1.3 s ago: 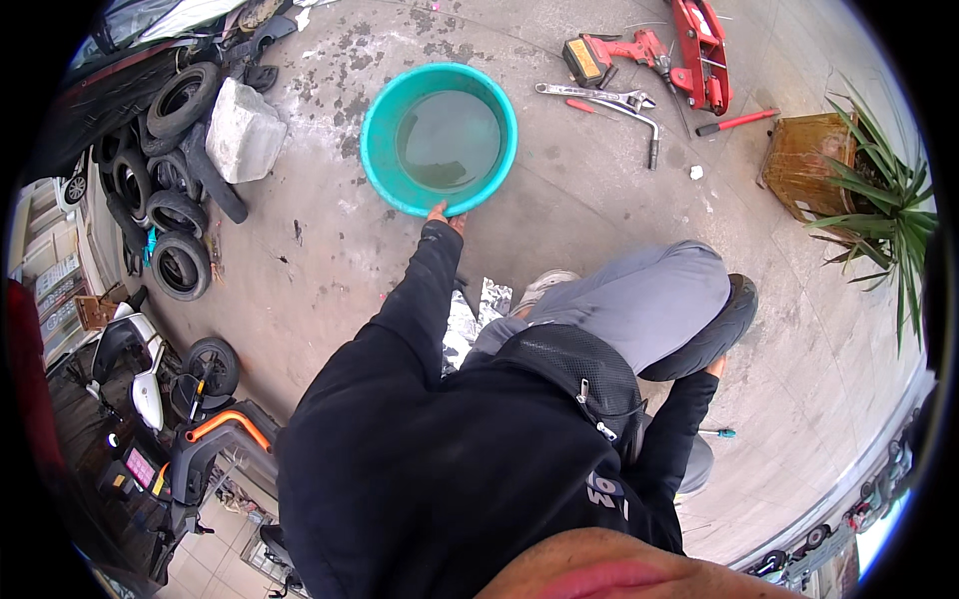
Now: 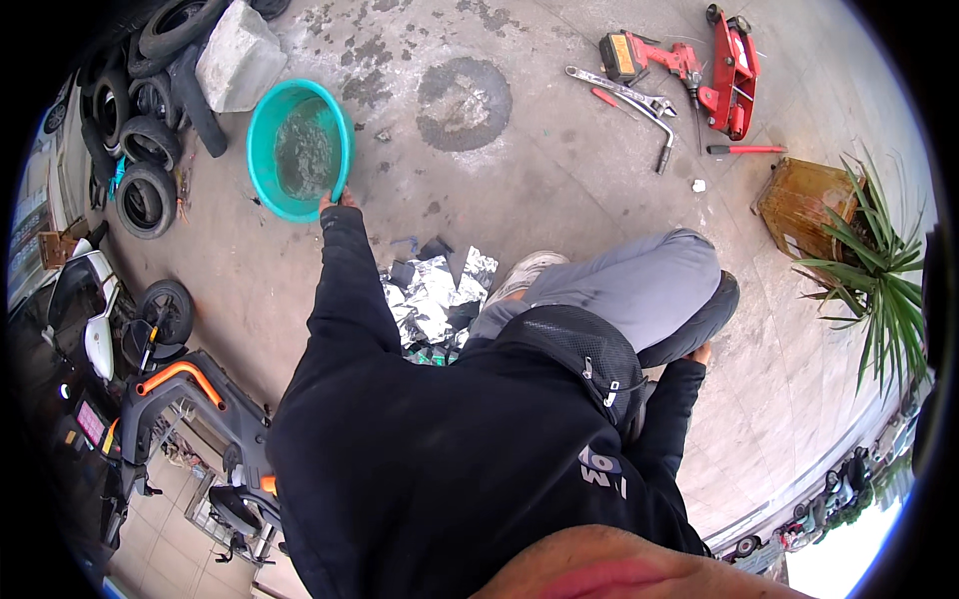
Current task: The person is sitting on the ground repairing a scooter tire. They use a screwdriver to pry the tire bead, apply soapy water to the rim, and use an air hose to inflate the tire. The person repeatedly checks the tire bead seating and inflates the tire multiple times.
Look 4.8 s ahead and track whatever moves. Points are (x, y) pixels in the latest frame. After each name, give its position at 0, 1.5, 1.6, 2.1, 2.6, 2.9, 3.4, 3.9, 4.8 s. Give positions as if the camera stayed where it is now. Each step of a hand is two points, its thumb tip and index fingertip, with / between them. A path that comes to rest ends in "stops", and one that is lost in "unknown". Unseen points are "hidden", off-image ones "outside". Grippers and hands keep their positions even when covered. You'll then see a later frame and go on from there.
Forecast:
teal plastic basin: (300, 150) (395, 89) (395, 89) (395, 89) (395, 89) (395, 89) hidden hidden hidden
black scooter wheel with tire: (704, 323) (665, 344) (664, 343) (665, 341) (668, 339) (664, 346) (681, 323) (643, 402) (644, 371)
red cordless impact wrench: (650, 57) (650, 57) (650, 57) (625, 42) (550, 49) (619, 107) hidden hidden hidden
blue-handled awl: hidden hidden hidden hidden hidden hidden (517, 462) (517, 462) (507, 433)
left hand: (324, 192)/(333, 188) (583, 126)/(586, 104) (599, 117)/(600, 86) (577, 64)/(564, 17) (516, 93)/(499, 53) (693, 316)/(704, 278) (712, 345)/(705, 326) (680, 419)/(672, 403) (682, 395)/(703, 377)
right hand: (701, 331)/(690, 319) (664, 357)/(668, 350) (664, 357)/(668, 350) (669, 352)/(673, 344) (671, 349)/(677, 340) (671, 351)/(672, 344) (697, 337)/(696, 331) (659, 406)/(659, 399) (499, 437)/(505, 448)

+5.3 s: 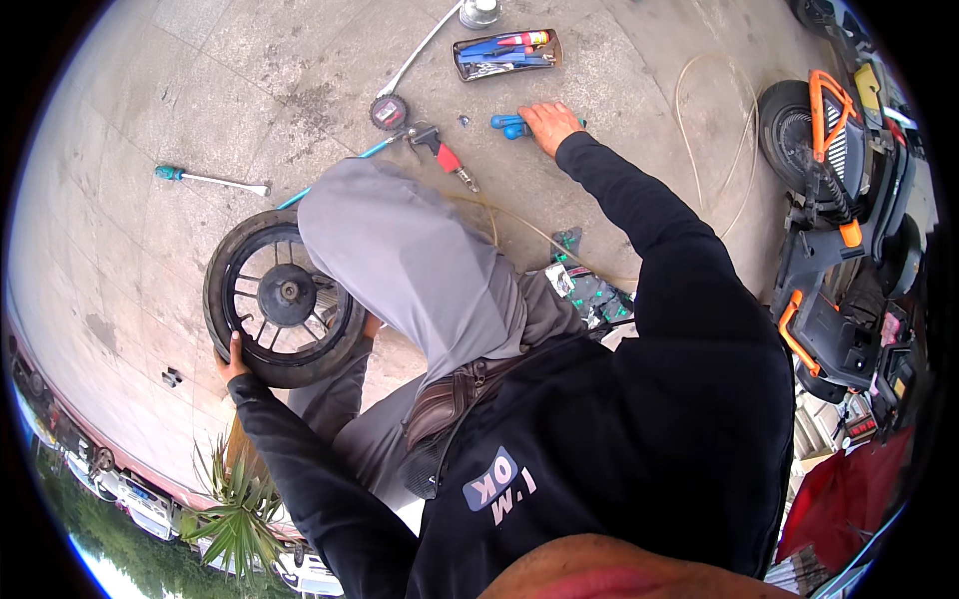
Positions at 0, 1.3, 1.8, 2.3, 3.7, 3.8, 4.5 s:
small metal valve tool: hidden (267, 295) (264, 294) (274, 274) (260, 271) (267, 280) (274, 260)
left hand: (233, 332)/(224, 332) (228, 307)/(245, 292) (227, 304)/(246, 286) (229, 291)/(246, 277) (235, 280)/(255, 272) (235, 280)/(256, 272) (229, 290)/(251, 286)
right hand: (534, 134)/(520, 107) (270, 296)/(268, 281) (270, 296)/(266, 281) (276, 284)/(271, 271) (266, 284)/(271, 272) (265, 287)/(271, 277) (275, 269)/(265, 255)

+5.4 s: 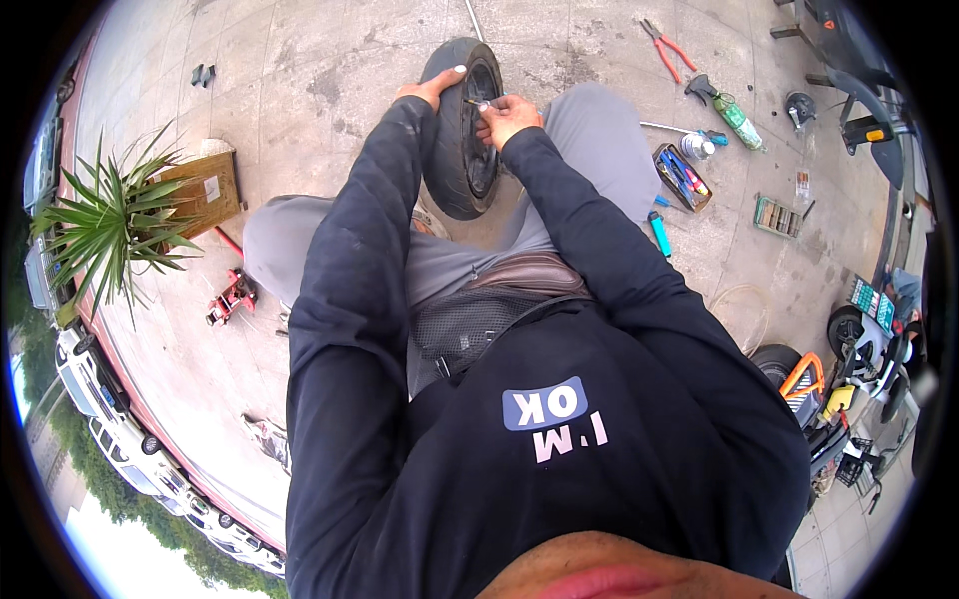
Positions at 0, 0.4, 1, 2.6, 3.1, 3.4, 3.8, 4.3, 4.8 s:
black scooter wheel with tire: (462, 129) (463, 128) (465, 127) (464, 130) (456, 131) (446, 132) (417, 158) (380, 173) (393, 149)
tire inflator with gauge and blue hose: (525, 101) (525, 101) (525, 101) (525, 101) (525, 101) (525, 101) (610, 144) (473, 109) (466, 91)
small metal valve tool: (481, 105) (491, 99) (485, 100) (479, 104) (631, 96) hidden hidden hidden hidden
left hand: (461, 72)/(438, 96) (460, 70)/(441, 95) (462, 71)/(438, 92) (450, 73)/(465, 83) (415, 76)/(434, 89) (405, 88)/(390, 95) (386, 155)/(351, 152) (320, 163)/(338, 161) (348, 95)/(362, 97)
right hand: (481, 106)/(484, 111) (491, 106)/(499, 94) (487, 105)/(499, 97) (482, 103)/(490, 101) (623, 105)/(628, 101) (675, 170)/(681, 160) (603, 162)/(615, 144) (477, 108)/(475, 103) (442, 86)/(448, 99)

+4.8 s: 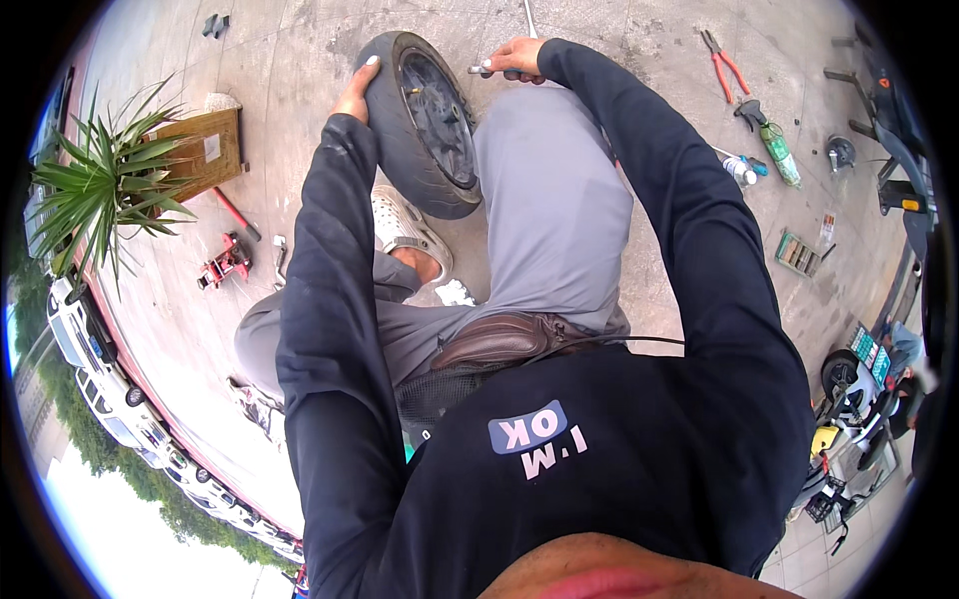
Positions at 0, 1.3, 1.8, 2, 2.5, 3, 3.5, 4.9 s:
black scooter wheel with tire: (418, 126) (426, 129) (425, 135) (421, 135) (417, 137) (416, 141) stops
tire inflator with gauge and blue hose: (509, 72) (520, 78) (591, 78) (597, 80) (607, 70) (605, 69) (610, 62) (621, 58)
left hand: (374, 60)/(388, 63) (393, 84)/(366, 95) (413, 106)/(351, 109) (405, 105)/(348, 109) (390, 111)/(341, 114) (388, 122)/(342, 124) (377, 140)/(344, 133) (384, 134)/(347, 126)
right hand: (482, 62)/(485, 77) (543, 46)/(566, 35) (582, 108)/(607, 98) (589, 109)/(615, 95) (603, 94)/(634, 77) (606, 96)/(634, 71) (615, 88)/(640, 59) (626, 88)/(655, 56)

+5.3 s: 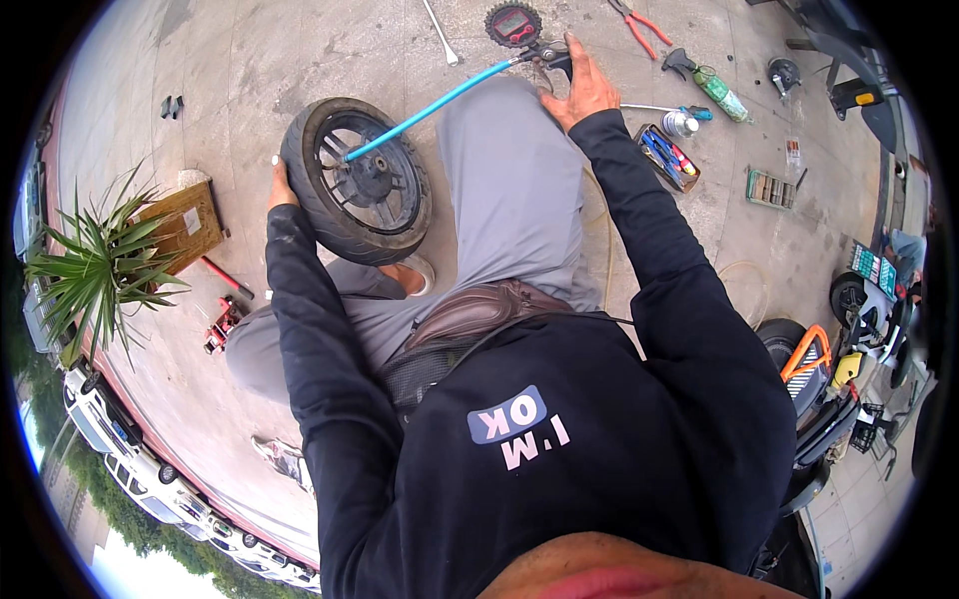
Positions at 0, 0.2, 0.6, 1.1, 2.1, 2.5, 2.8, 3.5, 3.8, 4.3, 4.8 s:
black scooter wheel with tire: (357, 181) (354, 180) (359, 180) (365, 176) (365, 178) (359, 201) (351, 202) (343, 195) (340, 193) (342, 199) (336, 200)
tire inflator with gauge and blue hose: (530, 54) (529, 58) (530, 54) (535, 54) (544, 111) (516, 97) stops
green spray bottle: (710, 85) (710, 85) (710, 85) (710, 85) (710, 85) (710, 85) (710, 85) (659, 28) (401, 154) (372, 179) (365, 172)
left hand: (272, 157)/(296, 160) (270, 157)/(289, 176) (279, 158)/(287, 180) (293, 155)/(322, 152) (291, 159)/(319, 157) (320, 207)/(293, 226) (323, 227)/(286, 228) (253, 194)/(260, 206) (297, 189)/(261, 201) (299, 194)/(265, 194) (294, 191)/(270, 184)
right hand: (543, 92)/(571, 36) (541, 96)/(569, 38) (544, 95)/(573, 38) (545, 86)/(576, 43) (480, 43)/(484, 34) (515, 56)/(523, 36) (636, 55)/(645, 44) (647, 13)/outside (382, 170)/(366, 147) (352, 202)/(335, 189) (349, 191)/(332, 183)

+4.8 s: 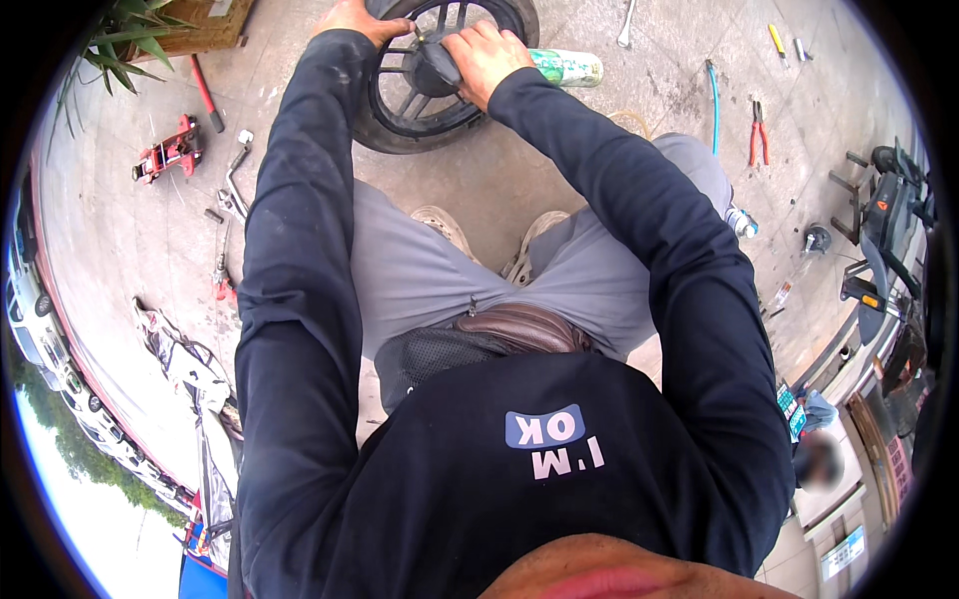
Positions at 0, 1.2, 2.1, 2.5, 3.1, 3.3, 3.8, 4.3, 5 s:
black scooter wheel with tire: (437, 67) (442, 65) (447, 64) (447, 64) (446, 66) (446, 65) (445, 66) (437, 67) (414, 91)
green spray bottle: (529, 66) (534, 68) (539, 66) (532, 69) (535, 73) (535, 72) (497, 64) (515, 84) (717, 165)
left hand: (405, 24)/outside (409, 39)/outside (413, 38)/outside (416, 39)/outside (413, 40)/outside (413, 40)/outside (416, 36)/outside (407, 6)/outside (377, 92)/(337, 70)
right hand: (463, 69)/(454, 47) (467, 71)/(459, 48) (460, 70)/(454, 42) (453, 72)/(458, 47) (456, 73)/(458, 50) (457, 74)/(456, 49) (453, 65)/(459, 41) (450, 50)/(454, 28) (706, 105)/(723, 107)

